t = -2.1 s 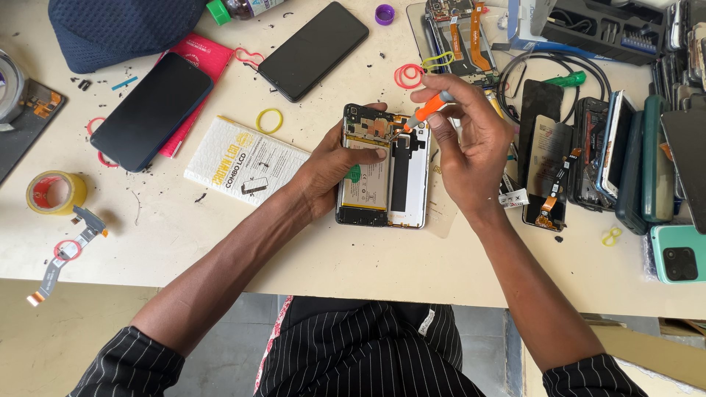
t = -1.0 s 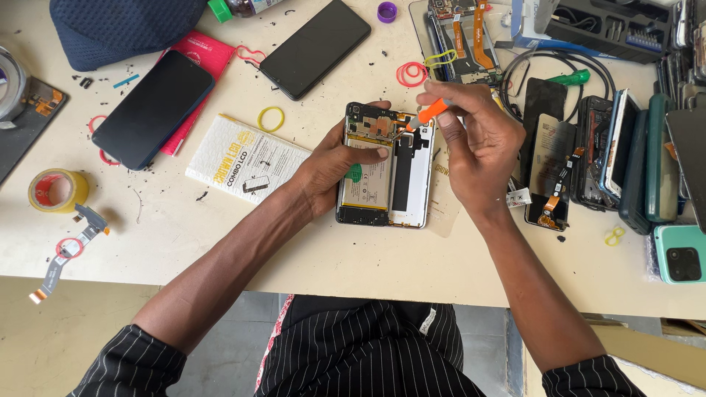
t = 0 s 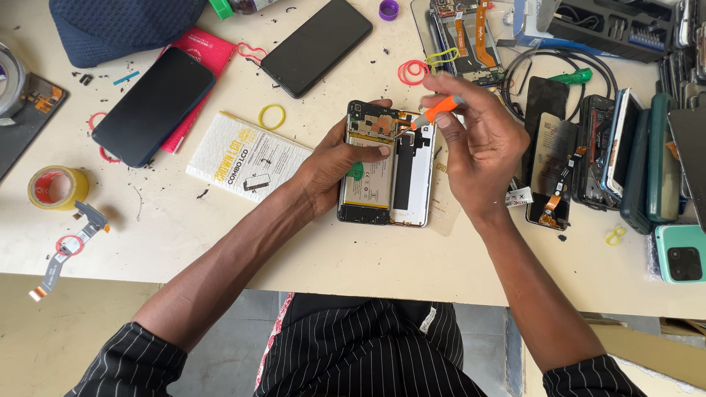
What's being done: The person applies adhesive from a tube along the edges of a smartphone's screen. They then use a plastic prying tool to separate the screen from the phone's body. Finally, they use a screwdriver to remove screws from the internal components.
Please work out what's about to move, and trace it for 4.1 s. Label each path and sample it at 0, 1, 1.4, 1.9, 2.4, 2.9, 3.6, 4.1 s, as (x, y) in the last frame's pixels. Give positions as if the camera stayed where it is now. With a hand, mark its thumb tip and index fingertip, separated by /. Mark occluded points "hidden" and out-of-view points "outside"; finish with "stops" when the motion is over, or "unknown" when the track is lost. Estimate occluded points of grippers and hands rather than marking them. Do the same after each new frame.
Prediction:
orange and grey screwdriver: (431, 114) (456, 113) (453, 119) (458, 129) (458, 121) (440, 113) stops
right hand: (436, 108)/(442, 76) (467, 107)/(474, 60) (460, 114)/(458, 79) (479, 123)/(472, 107) (474, 114)/(478, 95) (453, 106)/(472, 73) stops

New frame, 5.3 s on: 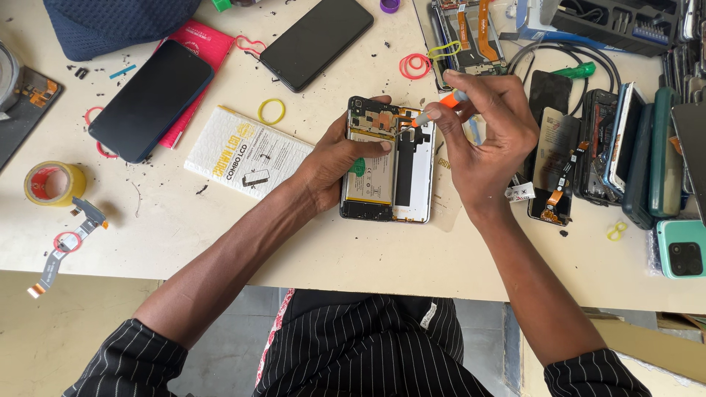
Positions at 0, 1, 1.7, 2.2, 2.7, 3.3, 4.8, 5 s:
orange and grey screwdriver: (434, 111) (435, 111) (438, 115) (433, 113) (434, 114) (449, 109) (467, 118) (447, 134)
left hand: (387, 154)/(387, 102) (388, 154)/(388, 101) (389, 155)/(387, 102) (387, 153)/(386, 100) (333, 84)/(393, 100) (315, 85)/(394, 100) (325, 86)/(391, 97) (325, 84)/(393, 96)
right hand: (428, 106)/(449, 72) (437, 108)/(455, 97) (432, 104)/(460, 87) (431, 106)/(458, 81) (442, 107)/(463, 92) (444, 105)/(467, 87) (463, 94)/(454, 62) (406, 131)/(410, 122)

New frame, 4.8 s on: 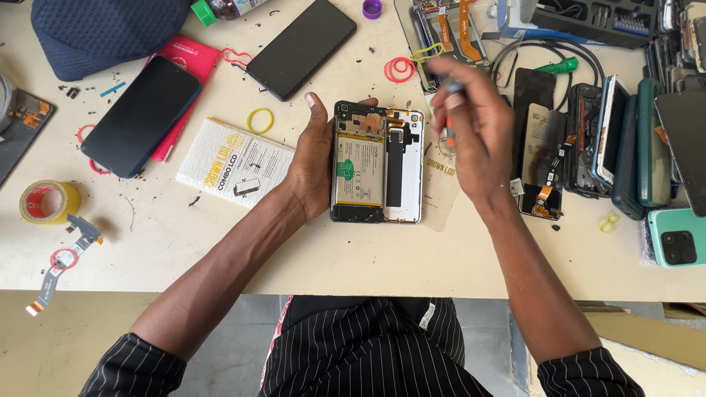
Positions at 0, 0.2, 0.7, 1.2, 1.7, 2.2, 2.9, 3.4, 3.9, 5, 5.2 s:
orange and grey screwdriver: (450, 121) (432, 137) (408, 138) (401, 134) (423, 142) (413, 148) (448, 137) (445, 107) (398, 108) (378, 107) (381, 107)
left hand: (309, 95)/(376, 103) (309, 93)/(378, 102) (317, 94)/(381, 103) (332, 100)/(383, 104) (328, 101)/(379, 103) (330, 103)/(379, 106) (330, 101)/(378, 106) (331, 104)/(379, 106) (323, 98)/(377, 104) (318, 95)/(383, 108) (320, 94)/(386, 114)
right hand: (444, 98)/(433, 67) (392, 136)/(394, 128) (390, 142)/(397, 138) (389, 145)/(401, 136) (407, 155)/(412, 144) (397, 149)/(387, 142) (425, 145)/(407, 139) (452, 89)/(465, 61) (412, 97)/(417, 71) (365, 107)/(385, 68) (361, 96)/(379, 61)

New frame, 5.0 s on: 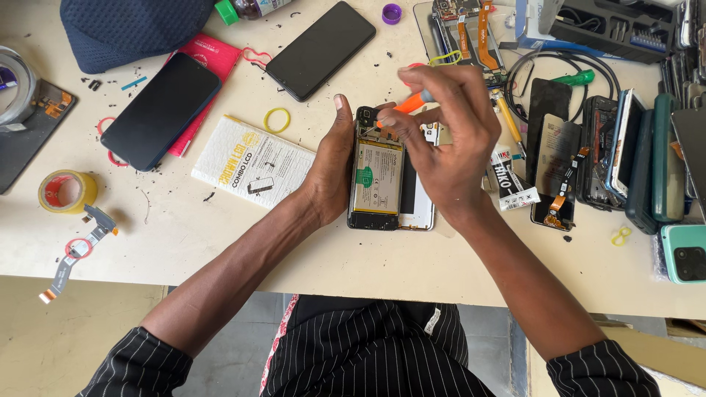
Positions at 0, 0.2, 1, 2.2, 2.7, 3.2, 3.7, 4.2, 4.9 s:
right hand: (384, 111)/(406, 74) (380, 100)/(401, 66) (381, 111)/(401, 64) (402, 106)/(389, 79) (402, 105)/(394, 71) (392, 108)/(388, 69) (394, 106)/(398, 61) (399, 109)/(400, 70) (418, 95)/(410, 70)

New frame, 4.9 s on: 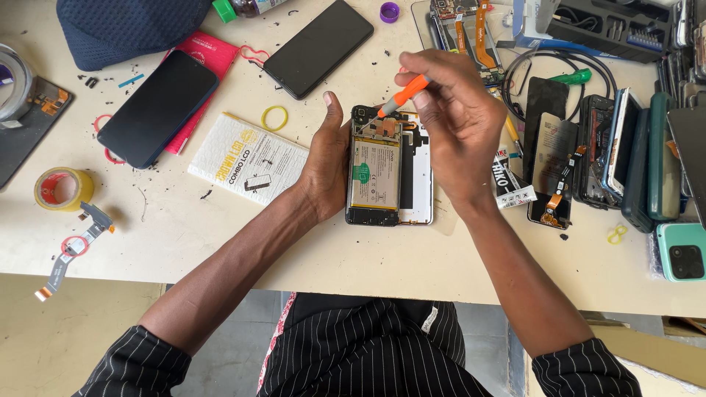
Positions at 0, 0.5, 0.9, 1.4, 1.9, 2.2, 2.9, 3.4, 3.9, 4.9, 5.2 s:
orange and grey screwdriver: (399, 99) (446, 95) (445, 102) (443, 108) (449, 125) (461, 130) (487, 137) (494, 133) (444, 111) (401, 152) (403, 149)
left hand: (325, 93)/(391, 119) (329, 96)/(389, 110) (329, 98)/(390, 113) (330, 95)/(389, 109) (335, 97)/(404, 114) (334, 97)/(387, 109) (350, 105)/(388, 110) (350, 104)/(390, 110) (339, 99)/(391, 108) stops
right hand: (415, 93)/(407, 67) (449, 85)/(447, 43) (456, 94)/(443, 55) (457, 100)/(442, 71) (453, 120)/(462, 91) (485, 135)/(472, 121) (500, 149)/(471, 137) (505, 146)/(479, 134) (437, 121)/(423, 90) (383, 135)/(385, 127) (387, 138)/(390, 132)

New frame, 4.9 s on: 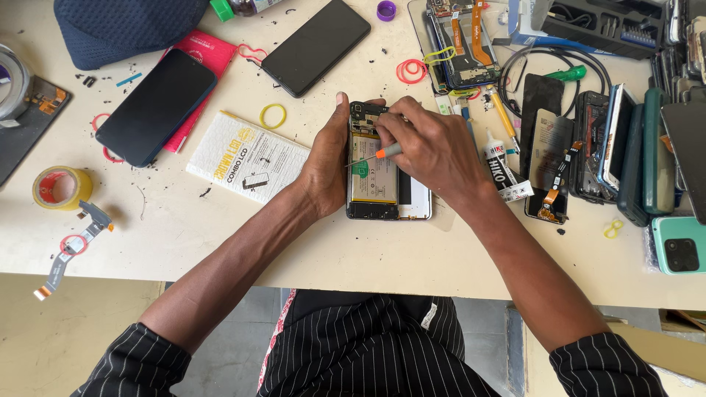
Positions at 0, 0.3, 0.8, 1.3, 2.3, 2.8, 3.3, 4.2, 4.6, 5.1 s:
orange and grey screwdriver: (402, 147) (404, 144) (446, 135) (462, 138) (430, 125) (424, 126) (421, 125) (454, 116) (465, 109) (439, 108)
opened phone body with exposed battery: (373, 161) (373, 161) (372, 161) (374, 160) (374, 160) (374, 162) (373, 161) (374, 159) (347, 134) (377, 164)
white phone back cover with black strip: (405, 174) (405, 174) (405, 174) (405, 174) (405, 174) (405, 174) (405, 174) (407, 161) (411, 160) (413, 179)
small silver metal bracket: hidden hidden (403, 131) (432, 148) (422, 162) stops
left hand: (338, 94)/(387, 104) (336, 95)/(386, 105) (340, 97)/(388, 104) (339, 96)/(387, 102) (339, 96)/(386, 104) (340, 96)/(386, 104) (339, 96)/(388, 105) (376, 119)/(386, 99) (345, 97)/(354, 70) (385, 129)/(404, 98)
right hand: (384, 131)/(386, 122) (388, 133)/(391, 127) (413, 141)/(412, 132) (439, 150)/(440, 145) (398, 141)/(402, 131) (395, 141)/(402, 126) (395, 142)/(402, 134) (424, 120)/(427, 100) (441, 116)/(441, 103) (428, 101)/(423, 81)

